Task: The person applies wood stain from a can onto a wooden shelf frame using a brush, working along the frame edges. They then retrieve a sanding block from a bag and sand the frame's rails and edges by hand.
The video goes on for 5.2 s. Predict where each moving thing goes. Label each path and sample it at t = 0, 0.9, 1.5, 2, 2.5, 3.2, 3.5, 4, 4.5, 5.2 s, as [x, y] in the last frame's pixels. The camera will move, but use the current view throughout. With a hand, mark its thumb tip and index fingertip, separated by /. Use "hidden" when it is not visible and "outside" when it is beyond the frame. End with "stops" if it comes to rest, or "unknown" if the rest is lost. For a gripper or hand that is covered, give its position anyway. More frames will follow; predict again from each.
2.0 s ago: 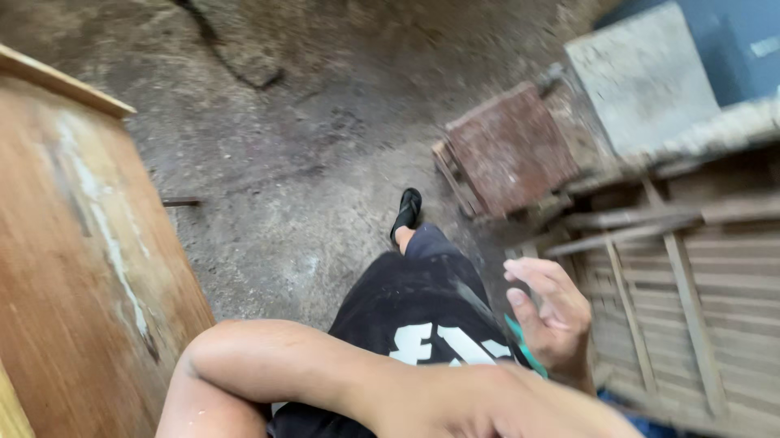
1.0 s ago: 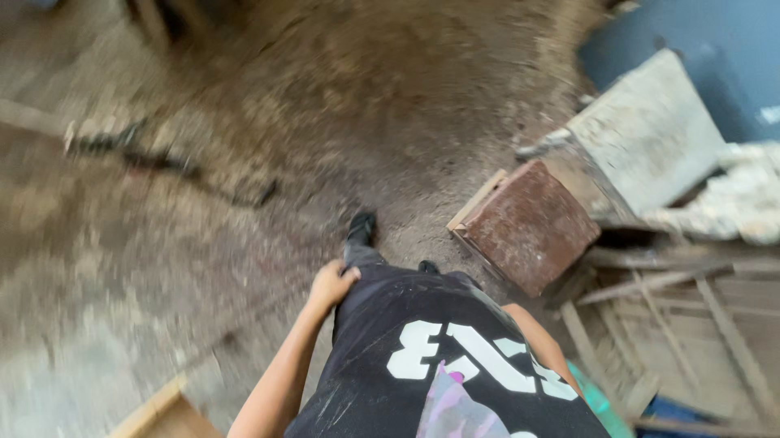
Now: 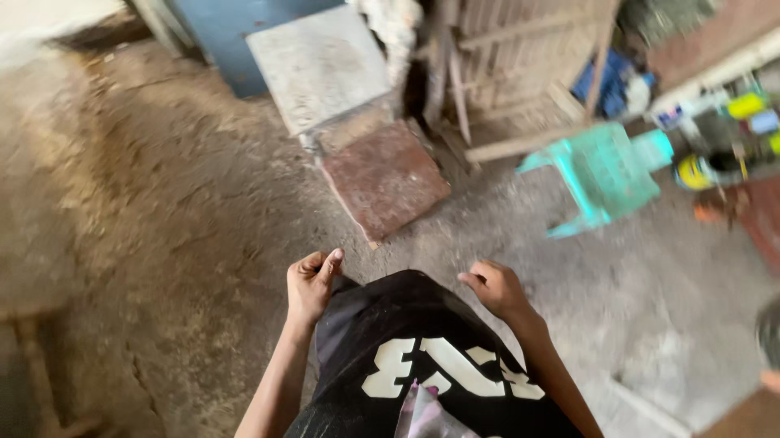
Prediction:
left hand: [339, 251]/[333, 273] [408, 259]/[416, 257] [417, 281]/[421, 284] [438, 373]/[444, 370] outside outside outside outside outside outside
right hand: [465, 278]/[477, 281] [421, 379]/[424, 377] outside outside outside outside outside outside outside outside

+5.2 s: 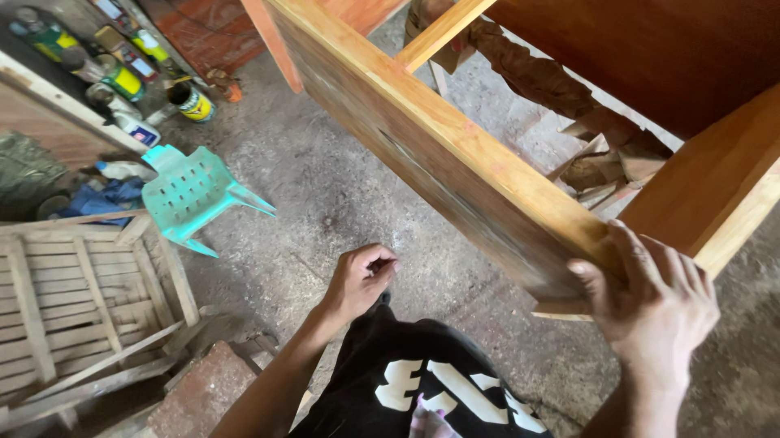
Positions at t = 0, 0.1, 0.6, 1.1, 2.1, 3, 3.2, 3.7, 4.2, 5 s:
left hand: [397, 265]/[395, 266] [395, 256]/[394, 255] [323, 314]/[365, 319] [336, 289]/[377, 315] [341, 367]/[364, 343] outside outside outside [403, 413]/[400, 396] [715, 279]/[675, 219]
right hand: [580, 262]/[622, 236] [587, 272]/[630, 244] [626, 296]/[659, 281] [624, 282]/[643, 274] [531, 215]/[543, 189] [471, 411]/[449, 386] [445, 435]/[427, 412] outside outside/[575, 416] outside

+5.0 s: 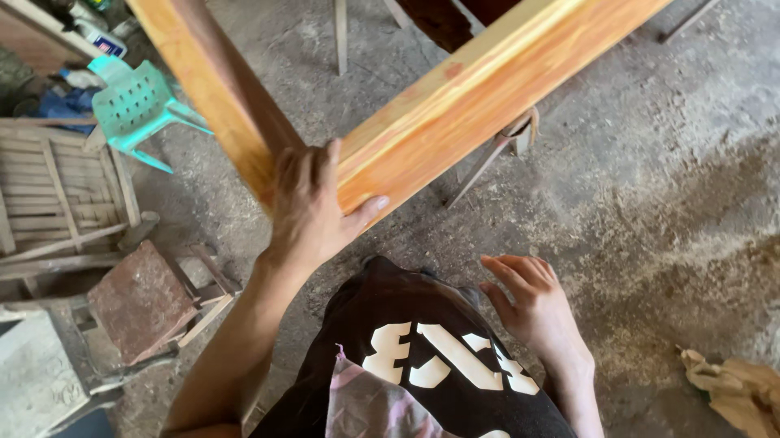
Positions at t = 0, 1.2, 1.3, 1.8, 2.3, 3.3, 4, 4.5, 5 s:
left hand: [379, 195]/[333, 132] [205, 220]/[195, 240] [160, 236]/[158, 235] [52, 241]/[53, 237] outside outside outside outside outside
right hand: [487, 285]/[488, 260] [276, 293]/[279, 278] [230, 279]/[222, 266] [122, 224]/[126, 216] [25, 152]/[23, 143] outside outside outside outside

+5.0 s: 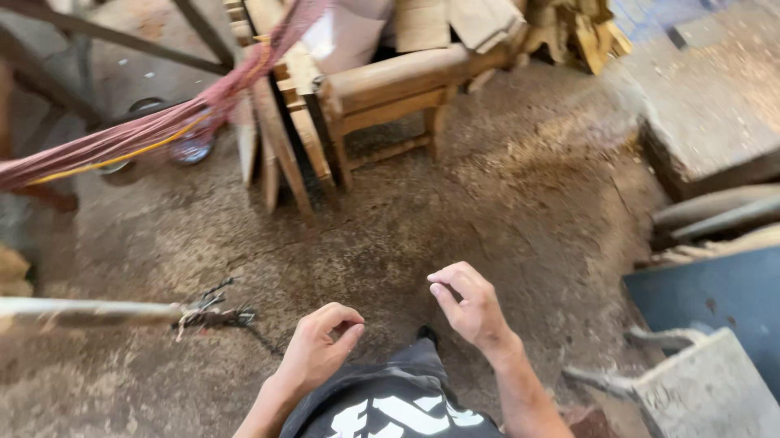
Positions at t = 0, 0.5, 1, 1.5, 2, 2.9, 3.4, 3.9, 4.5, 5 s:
crumpled brown paper: [11, 271] [11, 271] [11, 271] [11, 271] [11, 271] outside outside outside hidden hidden
left hand: [360, 328]/[359, 324] [181, 385]/[178, 385] outside outside outside outside outside unknown
right hand: [436, 290]/[435, 282] [254, 367]/[246, 356] [53, 411]/[34, 405] [28, 312]/[26, 303] [3, 284]/[17, 275] outside outside outside outside outside

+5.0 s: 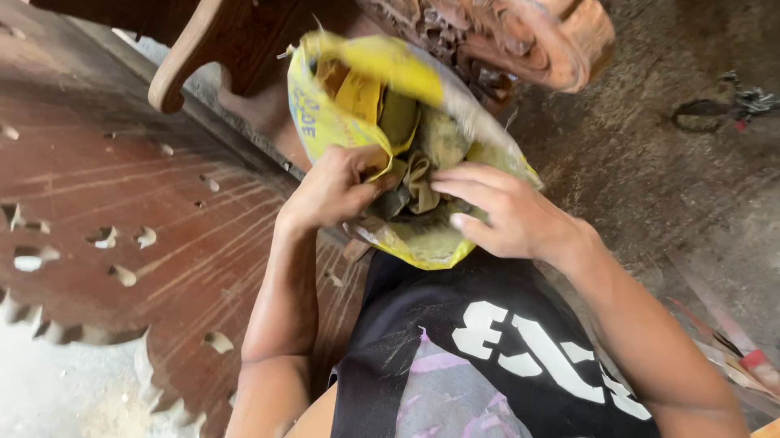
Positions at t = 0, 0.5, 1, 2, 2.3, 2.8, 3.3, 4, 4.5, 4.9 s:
yellow printed sack of sandpaper scraps: [405, 144] [385, 140] [376, 135] [359, 124] [339, 111] [328, 126] [319, 121] [307, 116] [275, 51] [275, 51]
dark gray sandpaper piece: hidden hidden hidden hidden hidden hidden hidden [347, 137] [404, 85] [338, 53]
left hand: [385, 181]/[381, 175] [314, 169]/[299, 163] [291, 157]/[278, 140] [297, 174]/[305, 150] [238, 181]/[231, 150] [259, 191]/[260, 171] [263, 182]/[266, 160] [265, 177]/[267, 155] [339, 123]/[320, 73] [326, 69]/[323, 66]
right hand: [458, 218]/[442, 184] [434, 143]/[422, 126] [485, 130]/[498, 122] [378, 154]/[368, 136] [382, 179]/[372, 171] [360, 157]/[355, 147] [318, 120]/[310, 108] [361, 143]/[379, 147] [412, 113]/[405, 99] [419, 82]/[423, 77]

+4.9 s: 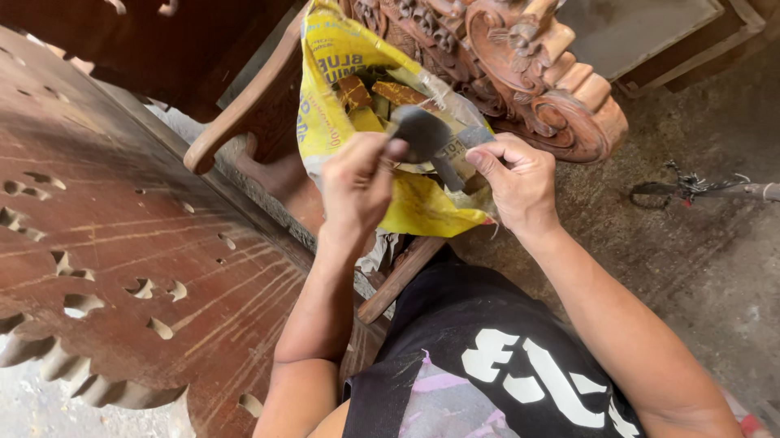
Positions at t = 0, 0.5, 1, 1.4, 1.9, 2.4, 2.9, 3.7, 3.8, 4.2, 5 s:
dark gray sandpaper piece: [419, 134] [399, 143] [686, 286] [778, 418] outside outside outside outside outside outside outside
worn gray-brown sandpaper piece: [464, 151] [513, 131] hidden hidden hidden hidden hidden hidden hidden hidden hidden
left hand: [408, 145]/[404, 143] [380, 150]/[378, 140] [662, 273]/[663, 279] [769, 407]/[768, 404] outside outside outside outside outside outside outside
right hand: [470, 160]/[471, 156] [535, 141]/[552, 98] [699, 309]/[731, 297] [766, 433]/outside outside outside outside outside outside outside outside

